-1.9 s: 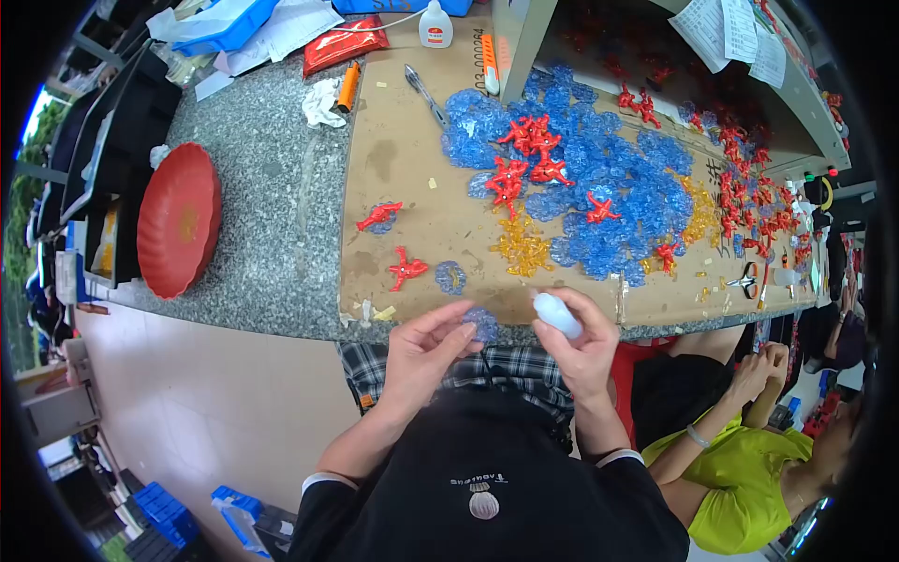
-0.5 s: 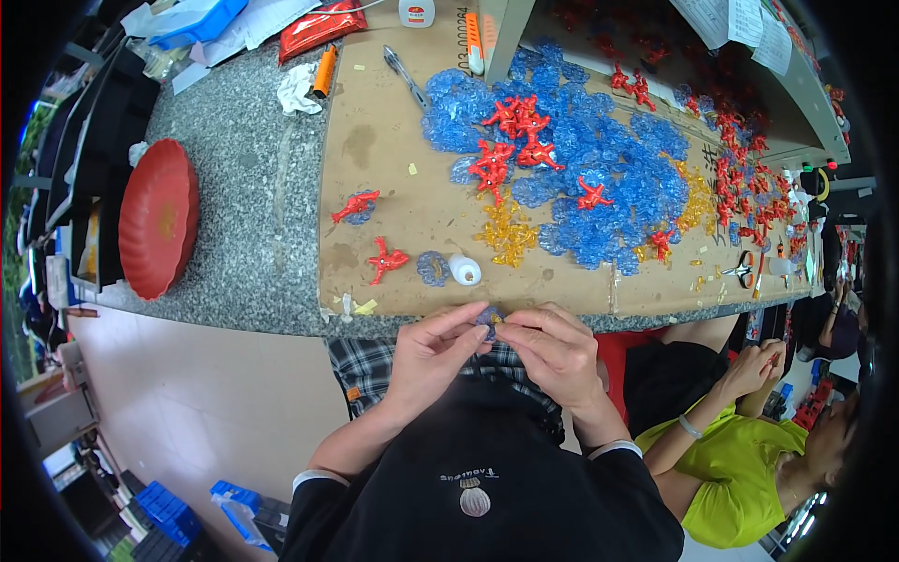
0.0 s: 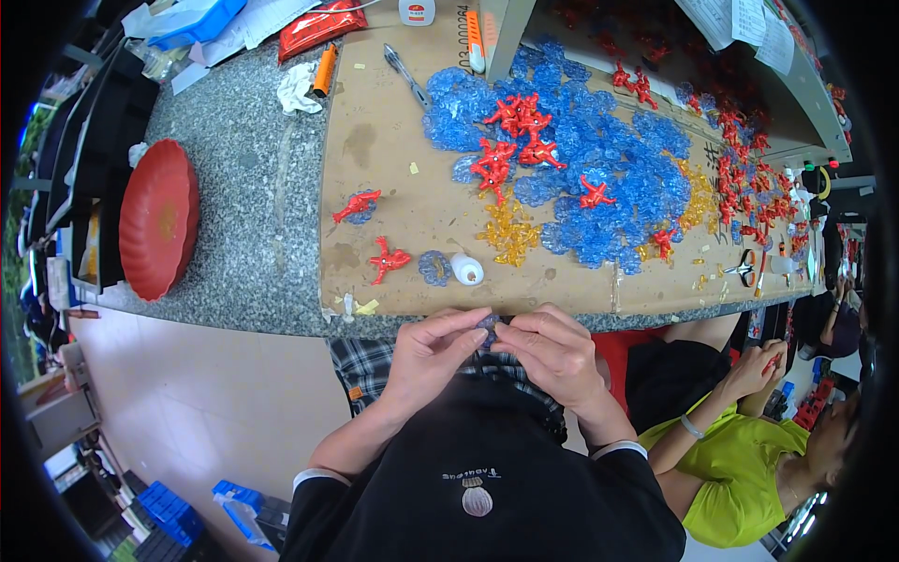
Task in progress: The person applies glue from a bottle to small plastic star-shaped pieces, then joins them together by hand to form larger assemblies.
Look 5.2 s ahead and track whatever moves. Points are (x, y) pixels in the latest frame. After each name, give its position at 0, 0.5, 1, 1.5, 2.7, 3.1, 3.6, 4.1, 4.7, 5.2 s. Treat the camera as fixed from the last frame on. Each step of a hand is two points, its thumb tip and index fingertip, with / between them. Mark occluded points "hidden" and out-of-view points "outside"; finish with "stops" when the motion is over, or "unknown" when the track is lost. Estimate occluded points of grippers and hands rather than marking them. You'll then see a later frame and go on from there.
small white glue bottle: (466, 268) (466, 268) (528, 270) (550, 295) (553, 297) (497, 286) (472, 274) stops
translucent blue plastic disc: (487, 329) (430, 301) hidden hidden hidden (410, 282) stops
translucent blue plastic disc: (465, 169) (465, 169) (465, 169) (463, 235) (460, 292) (453, 333) (467, 338) (480, 330) stops
small amber plastic piece: (467, 311) (437, 303) hidden hidden hidden (416, 286) stops
small amber plastic piece: hidden hidden hidden hidden hidden hidden hidden (537, 258) (497, 321) (491, 327)
left hand: (481, 336)/(488, 309) (425, 312)/(422, 291) (457, 203)/(457, 187) (447, 247)/(453, 231) (446, 304)/(449, 286) (446, 343)/(445, 314) (461, 351)/(463, 314) (467, 334)/(476, 304) (475, 335)/(478, 301) (477, 340)/(484, 309)
right hand: (503, 346)/(505, 328) (485, 324)/(497, 288) (514, 280)/(530, 250) (530, 304)/(554, 266) (528, 311)/(549, 275) (488, 294)/(497, 260) (509, 278)/(526, 249) (546, 267)/(550, 253) (508, 336)/(511, 321) (500, 344)/(499, 330)

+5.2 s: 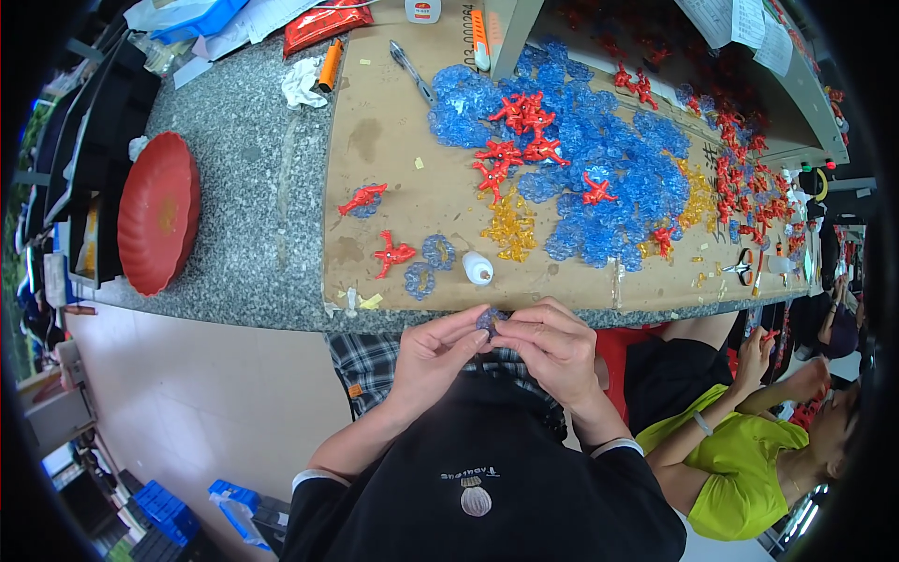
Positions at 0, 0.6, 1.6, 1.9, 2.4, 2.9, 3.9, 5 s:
small white glue bottle: (478, 268) (478, 268) (560, 262) (589, 263) (572, 322) (550, 317) (454, 208) (454, 208)
translucent blue plastic disc: (490, 323) (481, 318) hidden hidden hidden hidden (457, 271) (457, 271)
translucent blue plastic disc: (534, 185) (534, 185) (534, 185) (517, 216) (484, 272) (479, 282) (464, 318) (493, 315)
right hand: (503, 339)/(503, 324) (492, 336)/(492, 323) (544, 272)/(554, 247) (570, 269)/(585, 245) (545, 325)/(570, 291) (525, 326)/(545, 292) (476, 229)/(486, 197) (546, 285)/(536, 267)

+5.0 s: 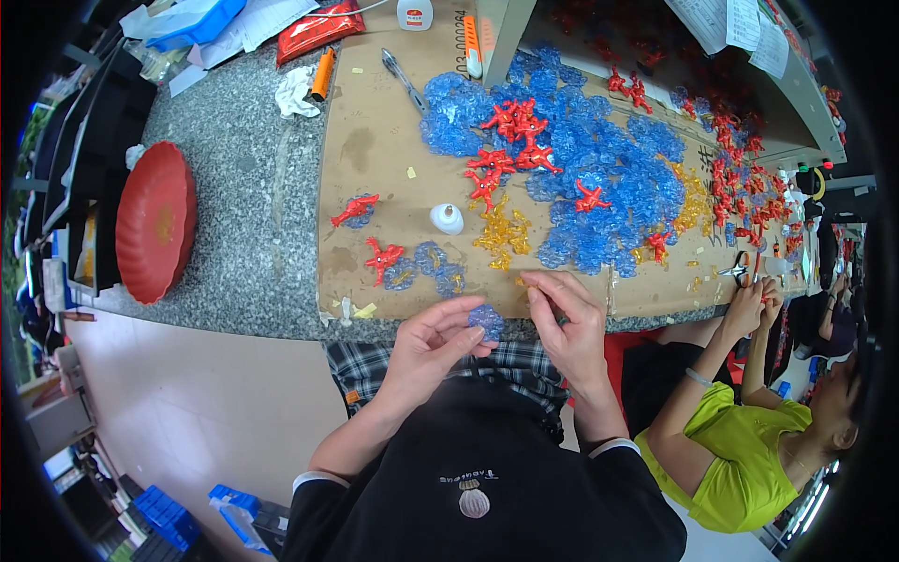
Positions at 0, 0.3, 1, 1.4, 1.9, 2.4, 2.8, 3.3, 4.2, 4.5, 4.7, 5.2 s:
small white glue bottle: (447, 218) (447, 218) (447, 218) (447, 218) (447, 218) (447, 218) (447, 218) (447, 218) (505, 219) (569, 258) (574, 268) (577, 306)
translucent blue plastic disc: (451, 280) (451, 280) (451, 280) (451, 280) (451, 280) (451, 280) (451, 280) (451, 280) (438, 254) hidden hidden hidden
translucent blue plastic disc: (486, 323) (497, 335) (496, 337) (495, 332) (491, 330) (491, 325) (493, 328) (486, 334) (472, 277) stops
translucent blue plastic disc: hidden hidden hidden hidden hidden hidden hidden hidden hidden hidden (460, 140) (484, 269)
small amber plastic piece: (521, 282) (517, 298) (534, 306) (534, 310) (512, 321) (504, 324) (502, 325) hidden hidden (473, 274) stops
left hand: (477, 331)/(481, 298) (490, 339)/(498, 309) (489, 342)/(497, 313) (488, 337)/(495, 307) (484, 335)/(489, 304) (489, 337)/(490, 304) (490, 342)/(493, 308) (480, 340)/(488, 316) (470, 275)/(471, 260) (449, 181)/(460, 146) (449, 159)/(457, 123) (488, 285)/(481, 251)
right hand: (539, 293)/(529, 275) (531, 306)/(518, 284) (536, 313)/(549, 297) (530, 315)/(535, 304) (522, 334)/(521, 314) (510, 333)/(516, 318) (506, 341)/(514, 325) (492, 352)/(503, 331) (500, 242)/(508, 214) (553, 268)/(569, 241) (559, 278)/(573, 250) (554, 313)/(574, 277)

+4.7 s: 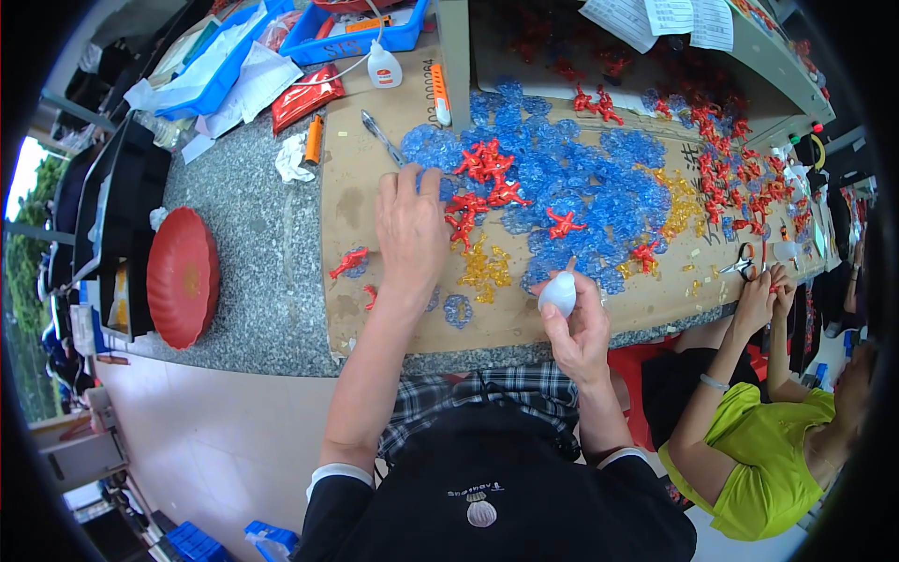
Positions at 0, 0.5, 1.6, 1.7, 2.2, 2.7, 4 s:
small white glue bottle: (558, 292) (561, 329) (531, 367) (530, 367) (547, 343) (506, 312) (506, 311)
translucent blue plastic disc: (440, 187) (470, 304) (473, 337) (472, 338) (467, 336) (471, 352) (495, 358)
left hand: (432, 205)/(435, 171) (475, 318)/(467, 287) (462, 346)/(464, 313) (461, 347)/(463, 313) (457, 344)/(459, 315) (460, 356)/(463, 331) (493, 369)/(493, 342)
right hand: (545, 304)/(557, 275) (541, 338)/(556, 301) (511, 374)/(526, 342) (511, 373)/(525, 342) (527, 355)/(544, 320) (518, 320)/(526, 294) (515, 370)/(514, 359)

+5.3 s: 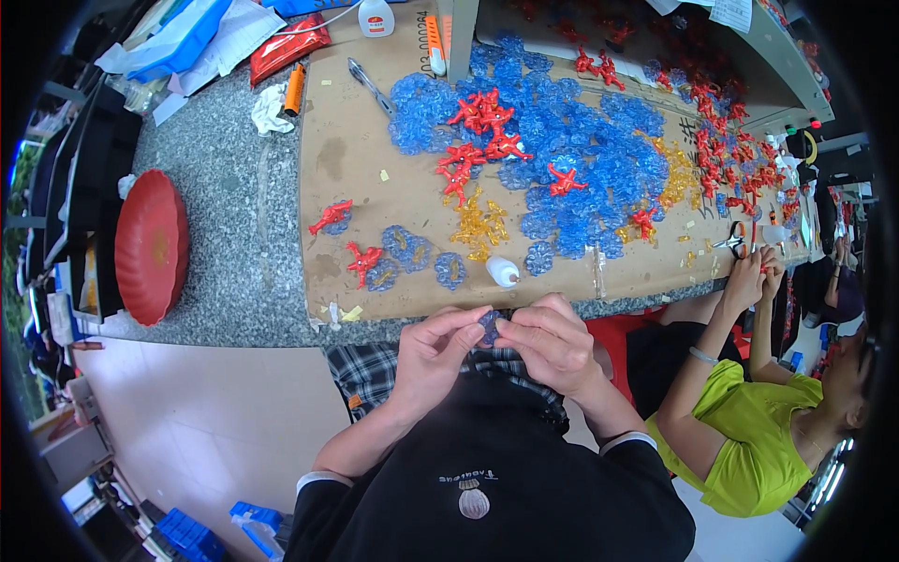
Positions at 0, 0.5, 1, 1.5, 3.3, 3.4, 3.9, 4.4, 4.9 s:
small white glue bottle: (501, 271) (501, 271) (523, 276) (561, 285) (579, 276) (595, 278) (581, 281) (558, 293) (536, 299)
translucent blue plastic disc: (490, 327) (434, 302) (424, 286) stops
small amber plastic piece: (494, 327) (437, 303) hidden hidden hidden hidden hidden hidden hidden
left hand: (477, 328)/(488, 307) (426, 308)/(425, 289) (418, 298)/(416, 283) (459, 167)/(438, 135) (438, 149)/(466, 124) (406, 142)/(434, 115) (390, 291)/(403, 274) (342, 302)/(342, 285) (360, 271)/(352, 242)
right hand: (500, 343)/(503, 326) (511, 324)/(529, 302) (513, 286)/(530, 256) (543, 288)/(561, 263) (555, 280)/(574, 257) (571, 284)/(590, 261) (560, 285)/(579, 261) (539, 295)/(555, 268) (519, 303)/(532, 275)

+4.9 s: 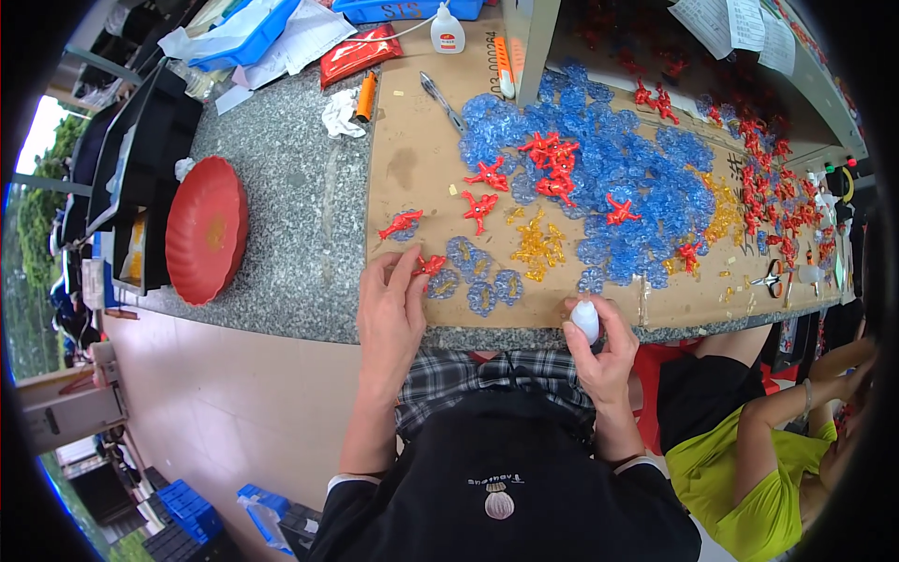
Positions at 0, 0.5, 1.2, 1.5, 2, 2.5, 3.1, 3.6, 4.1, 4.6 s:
small white glue bottle: (584, 320) (591, 317) (642, 317) (622, 318) (589, 323) (578, 358) (579, 355) (580, 283) stops
translucent blue plastic disc: (590, 281) (590, 281) (594, 283) (592, 308) (538, 328) (517, 320) (517, 318) (527, 335) stops
left hand: (419, 277)/(415, 250) (485, 319)/(472, 303) (588, 301)/(589, 272) (584, 324)/(586, 301) (527, 335)/(532, 310) (506, 322)/(508, 300) (509, 323)/(510, 299) (514, 338)/(517, 318) (514, 338)/(517, 318) (506, 340)/(509, 318)
right hand: (567, 323)/(583, 297) (574, 320)/(589, 294) (620, 319)/(643, 299) (599, 322)/(618, 301) (563, 335)/(577, 307) (554, 363)/(576, 328) (559, 359)/(579, 325) (570, 296)/(587, 274) (609, 259)/(609, 248) (596, 242)/(592, 229)

